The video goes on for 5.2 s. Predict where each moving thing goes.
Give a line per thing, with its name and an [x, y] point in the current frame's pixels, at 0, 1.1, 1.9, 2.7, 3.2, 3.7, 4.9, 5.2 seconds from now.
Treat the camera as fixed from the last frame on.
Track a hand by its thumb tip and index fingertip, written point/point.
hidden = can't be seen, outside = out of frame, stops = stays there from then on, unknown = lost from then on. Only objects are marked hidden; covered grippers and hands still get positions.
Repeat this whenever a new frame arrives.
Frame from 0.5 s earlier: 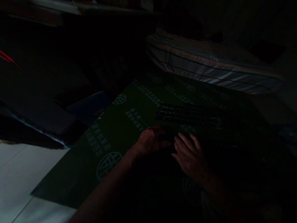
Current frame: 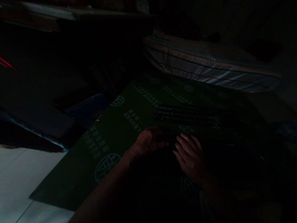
left hand: [167, 143]/[164, 137] [165, 138]/[164, 138] [171, 145]/[164, 137] [168, 143]/[163, 136] [169, 143]/[164, 136] [167, 141]/[163, 137] stops
right hand: [175, 152]/[173, 146] [185, 146]/[179, 140] [185, 144]/[180, 138] stops

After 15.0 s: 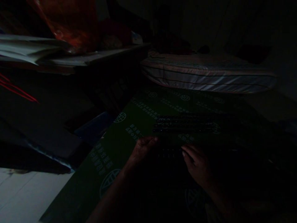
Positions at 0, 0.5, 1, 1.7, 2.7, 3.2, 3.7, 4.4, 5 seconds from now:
small black keycap: hidden hidden hidden hidden [180, 112] [180, 111] [183, 123] [180, 146] [178, 147]
right hand: [185, 153]/[181, 149] [184, 153]/[180, 148] [185, 150]/[180, 145] [185, 118]/[182, 118] [180, 115]/[179, 113] [180, 114]/[179, 113] [183, 127]/[182, 126] [182, 156]/[180, 156] [181, 157]/[179, 158]

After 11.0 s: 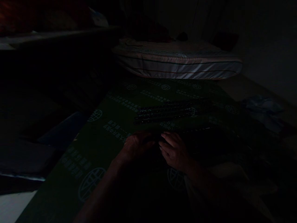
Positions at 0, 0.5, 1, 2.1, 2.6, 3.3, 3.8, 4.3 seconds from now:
left hand: [153, 141]/[153, 136] [137, 130]/[138, 132] [133, 130]/[134, 135] [136, 148]/[139, 137] [141, 146]/[143, 139] [147, 144]/[147, 139] [148, 142]/[148, 139] [152, 143]/[149, 138]
right hand: [162, 148]/[159, 146] [165, 145]/[160, 143] [164, 147]/[162, 146] [164, 149]/[161, 148] [164, 148]/[161, 148] [164, 147]/[161, 146] [166, 143]/[162, 142] [177, 131]/[174, 130]

